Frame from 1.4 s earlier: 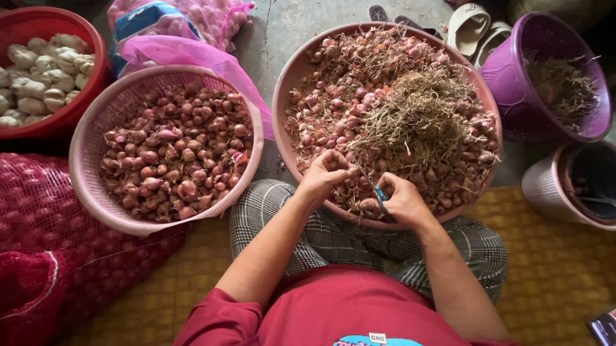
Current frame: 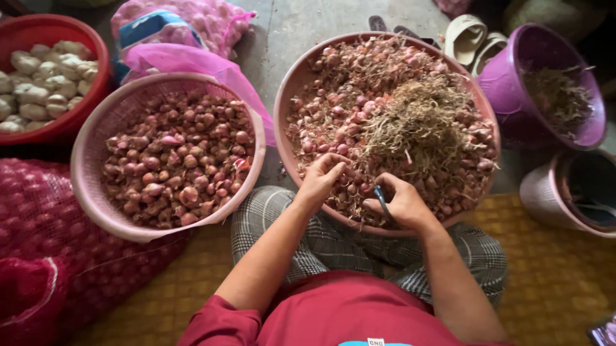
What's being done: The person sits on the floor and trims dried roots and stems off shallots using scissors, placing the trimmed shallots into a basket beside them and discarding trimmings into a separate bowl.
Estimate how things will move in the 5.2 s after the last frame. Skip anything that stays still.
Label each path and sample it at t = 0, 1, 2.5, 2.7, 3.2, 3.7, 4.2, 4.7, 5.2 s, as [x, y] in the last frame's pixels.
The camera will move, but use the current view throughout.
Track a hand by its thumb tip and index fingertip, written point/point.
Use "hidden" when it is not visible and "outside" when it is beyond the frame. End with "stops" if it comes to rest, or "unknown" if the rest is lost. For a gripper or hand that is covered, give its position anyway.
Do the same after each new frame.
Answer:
blue-handled scissors: [378, 192] [413, 186] [392, 171] [393, 168] [399, 161] [378, 186] [359, 209] [381, 198] [381, 202]
small red shallot: [345, 167] [364, 174] [383, 166] [382, 165] [373, 165] [353, 179] [335, 191] hidden hidden
left hand: [343, 164]/[347, 162] [356, 164]/[361, 161] [374, 169]/[376, 170] [371, 168]/[374, 168] [360, 168]/[351, 164] [342, 178]/[345, 175] [331, 186]/[333, 184] [203, 148]/[206, 148] [336, 164]/[335, 151]
right hand: [363, 204]/[368, 190] [397, 197]/[403, 187] [380, 178]/[391, 157] [378, 177]/[393, 154] [379, 168]/[392, 153] [362, 195]/[378, 177] [349, 223]/[358, 215] [368, 213]/[379, 199] [370, 213]/[380, 203]

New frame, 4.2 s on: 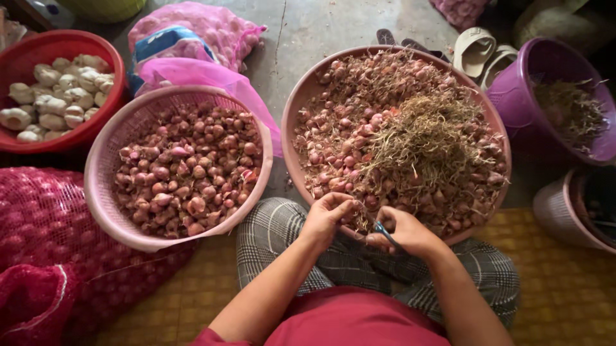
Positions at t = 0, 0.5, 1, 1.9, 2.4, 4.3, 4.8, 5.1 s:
blue-handled scissors: [378, 226] [401, 216] [401, 219] [427, 198] [562, 108] hidden hidden hidden
purple plastic basket: [560, 102] [560, 102] [560, 102] [560, 102] [563, 89] [566, 106] stops
left hand: [350, 202]/[352, 199] [226, 165]/[229, 165] [355, 180]/[354, 167] [401, 195]/[404, 191] [374, 168]/[377, 164] [379, 131]/[382, 121] [406, 135]/[410, 124] [399, 145]/[404, 135]
right hand: [369, 241]/[378, 232] [388, 231]/[398, 216] [390, 231]/[399, 220] [406, 206]/[419, 186] [534, 116]/[569, 100] unknown

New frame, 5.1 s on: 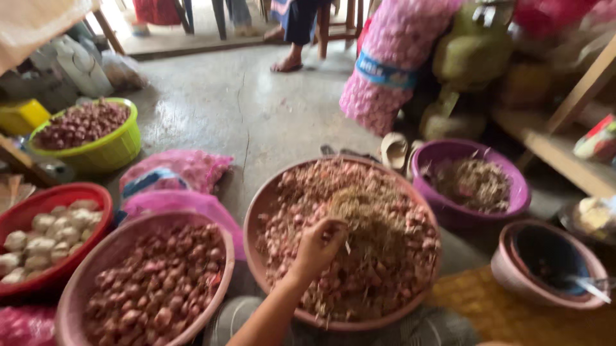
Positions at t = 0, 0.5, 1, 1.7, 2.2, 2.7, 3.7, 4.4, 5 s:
blue-handled scissors: hidden [389, 223] [375, 206] [411, 217] [420, 241] [379, 286] [390, 284] [386, 269] [371, 279]
bunch of shallots with dried stems: [366, 226] [354, 222] [352, 218] [372, 223] stops
left hand: [340, 232]/[342, 223] [325, 247]/[323, 235] [372, 290]/[355, 248] [370, 310]/[373, 284] [372, 269]/[356, 258] [346, 257]/[339, 251] [350, 254]/[342, 241] [341, 252]/[338, 253] [343, 260]/[339, 261]

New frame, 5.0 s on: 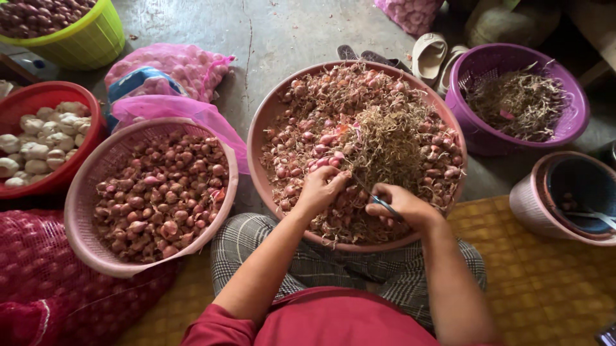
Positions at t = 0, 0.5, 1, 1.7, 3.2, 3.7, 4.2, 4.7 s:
blue-handled scissors: [372, 197] [373, 196] [370, 199] [372, 183] [351, 174] [364, 195] [348, 202] [365, 198]
left hand: [345, 175]/[341, 176] [335, 170]/[336, 172] [335, 161]/[332, 142] [250, 157]/[245, 154] [332, 152]/[331, 152] [327, 180]/[321, 171] [327, 182]/[325, 182] [328, 176]/[324, 178]
right hand: [367, 209]/[372, 206] [366, 205]/[370, 198] [364, 209]/[367, 206] [364, 192]/[367, 189] [342, 176]/[348, 182] [357, 203]/[362, 203] [334, 209]/[343, 207] [356, 212]/[364, 200]

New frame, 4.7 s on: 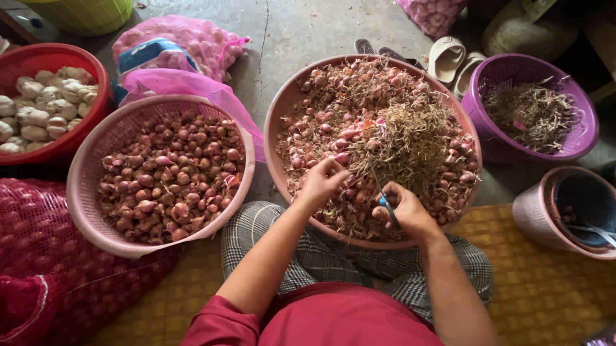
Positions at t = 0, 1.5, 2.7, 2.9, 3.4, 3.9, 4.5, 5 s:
blue-handled scissors: [382, 197] [382, 192] [369, 176] [368, 182] [362, 180] [374, 180] [363, 192] [354, 188]
left hand: [346, 172]/[341, 174] [324, 156]/[320, 149] [342, 145]/[339, 138] [341, 149]/[338, 138] [334, 158]/[333, 155] [338, 161]/[335, 151] [337, 163]/[330, 161] [338, 169]/[335, 169]
right hand: [372, 210]/[380, 199] [370, 199]/[374, 197] [361, 176]/[359, 183] [356, 181]/[356, 189] [348, 177]/[354, 180] [365, 180]/[365, 186] [348, 196]/[354, 198] [341, 193]/[350, 192]

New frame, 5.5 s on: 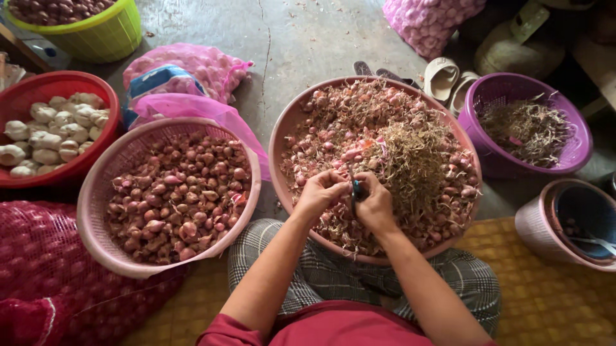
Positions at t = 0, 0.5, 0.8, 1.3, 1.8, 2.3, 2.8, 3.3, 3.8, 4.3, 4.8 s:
blue-handled scissors: [355, 185] [370, 183] [377, 209] [364, 229] [383, 212] [378, 224] [373, 216] [373, 238] [372, 223] [398, 236] [380, 218]
small red shallot: [347, 186] [350, 199] [339, 208] [341, 214] hidden hidden hidden hidden hidden hidden hidden
left hand: [347, 183]/[344, 182] [351, 201]/[352, 199] [338, 205]/[339, 208] [344, 214]/[342, 216] [300, 180]/[300, 173] [346, 191]/[342, 189] [332, 191]/[333, 188] [339, 207]/[336, 209] [333, 203]/[334, 206] [359, 204]/[349, 183] [364, 208]/[352, 199]
right hand: [342, 192]/[352, 177] [353, 192]/[361, 179] [364, 218]/[376, 213] [355, 241]/[363, 230] [374, 219]/[378, 215] [370, 232]/[376, 230] [364, 223]/[370, 216] [361, 250]/[368, 243] [361, 236]/[367, 224] [386, 247]/[393, 242] [367, 228]/[375, 221]

